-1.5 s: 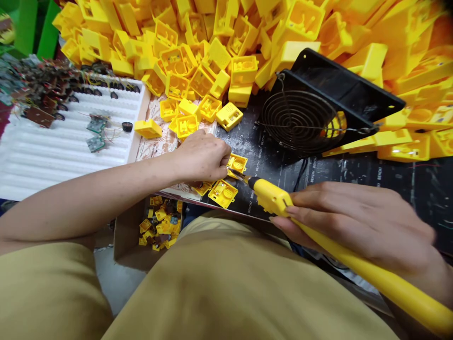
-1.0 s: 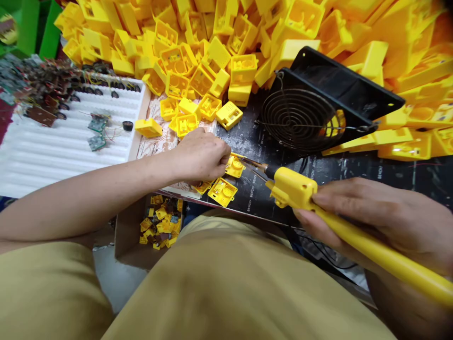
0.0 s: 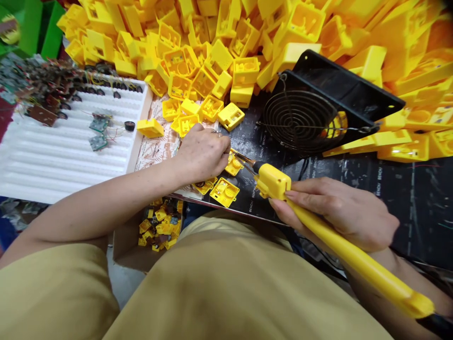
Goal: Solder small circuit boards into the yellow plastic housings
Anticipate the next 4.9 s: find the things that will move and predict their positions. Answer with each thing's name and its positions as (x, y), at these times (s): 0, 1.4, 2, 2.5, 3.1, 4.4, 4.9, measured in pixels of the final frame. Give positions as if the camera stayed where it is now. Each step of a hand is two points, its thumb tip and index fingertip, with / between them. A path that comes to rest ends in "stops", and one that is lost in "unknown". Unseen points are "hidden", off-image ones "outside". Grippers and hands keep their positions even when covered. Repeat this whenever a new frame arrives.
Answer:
yellow soldering gun: (290, 198) (247, 143) (203, 110) (197, 116) (226, 126) (236, 136) hidden
yellow plastic housing: (234, 164) (229, 163) hidden hidden hidden (242, 178) (242, 178)
yellow plastic housing: (205, 186) (210, 182) (219, 201) stops
yellow plastic housing: hidden (193, 146) (193, 146) (186, 172) (210, 156) (221, 168) (221, 168)
wired brown and green circuit boards: hidden (194, 166) (224, 187) (216, 193) (216, 193) (213, 202) (217, 201)
left hand: (225, 153)/(218, 154) (203, 200)/(206, 181) (184, 175)/(183, 168) (175, 181)/(184, 176) (199, 148)/(193, 149) (195, 168)/(200, 170) (200, 165)/(206, 164)
right hand: (274, 199)/(284, 203) (235, 176)/(232, 159) (185, 156)/(189, 129) (190, 159)/(187, 135) (213, 161)/(212, 143) (223, 177)/(216, 155) unknown

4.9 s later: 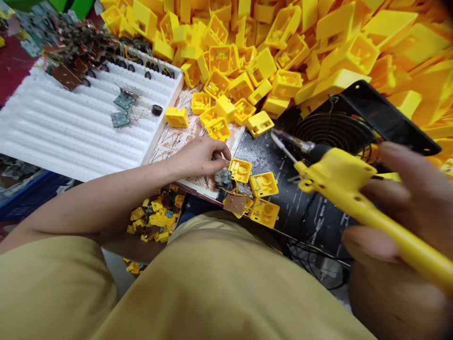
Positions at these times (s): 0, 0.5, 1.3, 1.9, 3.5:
yellow soldering gun: hidden hidden (299, 216) (318, 215) (314, 207)

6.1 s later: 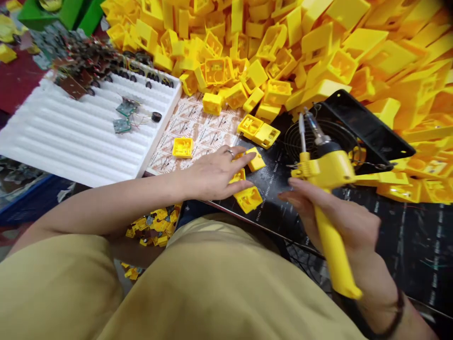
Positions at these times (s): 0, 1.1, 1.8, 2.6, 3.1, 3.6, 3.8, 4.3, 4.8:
yellow soldering gun: (324, 189) (291, 186) (269, 185) (274, 178) (259, 169) (294, 214) (306, 230) (278, 229) (294, 227)
yellow plastic housing: (248, 198) (259, 197) (261, 198) (277, 197) stops
yellow plastic housing: (238, 176) (253, 190) stops
wired green circuit board: (130, 103) (130, 103) (130, 103) (155, 111) hidden hidden hidden hidden hidden
left hand: (247, 182)/(249, 154) (216, 181)/(218, 166) (204, 170)/(209, 154) (164, 87)/(174, 91) (209, 174)/(213, 176) (218, 178)/(219, 181) stops
right hand: (290, 200)/(288, 183) (259, 210)/(266, 189) (249, 198)/(246, 185) (238, 198)/(240, 180) (234, 195)/(238, 178) unknown

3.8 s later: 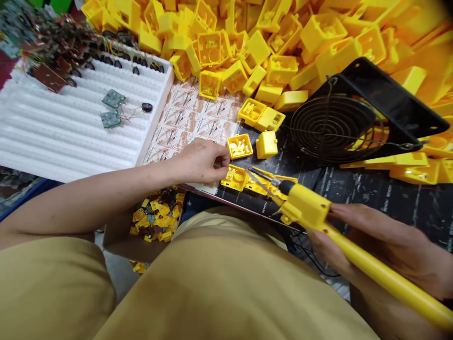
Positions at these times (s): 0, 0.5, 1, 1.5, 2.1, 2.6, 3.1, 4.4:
yellow soldering gun: (322, 222) (289, 221) (307, 219) (313, 216) (373, 187) (336, 201) (298, 225) (337, 159)
left hand: (220, 170)/(222, 172) (220, 170)/(221, 172) (219, 171)/(222, 172) (220, 171)/(222, 171) (226, 159)/(227, 163) (224, 167)/(223, 172) (220, 177)/(216, 181) (222, 178)/(218, 180)
right hand: (304, 228)/(321, 205) (277, 223)/(287, 228) (298, 226)/(302, 227) (307, 225)/(311, 221) outside/(387, 170) (326, 204)/(356, 196) (296, 231)/(299, 231) (294, 180)/(295, 163)

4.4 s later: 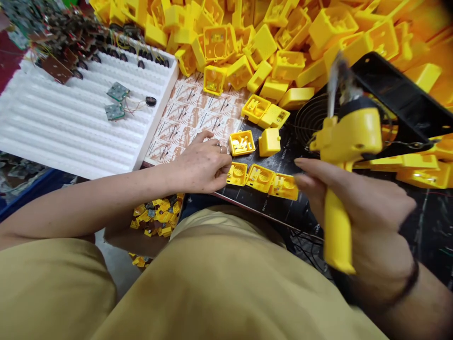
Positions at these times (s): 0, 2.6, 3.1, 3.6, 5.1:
yellow soldering gun: (341, 156) (316, 144) (317, 170) (318, 194) (337, 175)
wired green circuit board: (118, 92) (206, 152) hidden hidden hidden
left hand: (223, 173)/(219, 176) (217, 143)/(223, 142) (228, 153)/(231, 152) (225, 157)/(227, 159) (226, 157)/(226, 160)
right hand: (295, 177)/(297, 159) (275, 165)/(281, 160) unknown

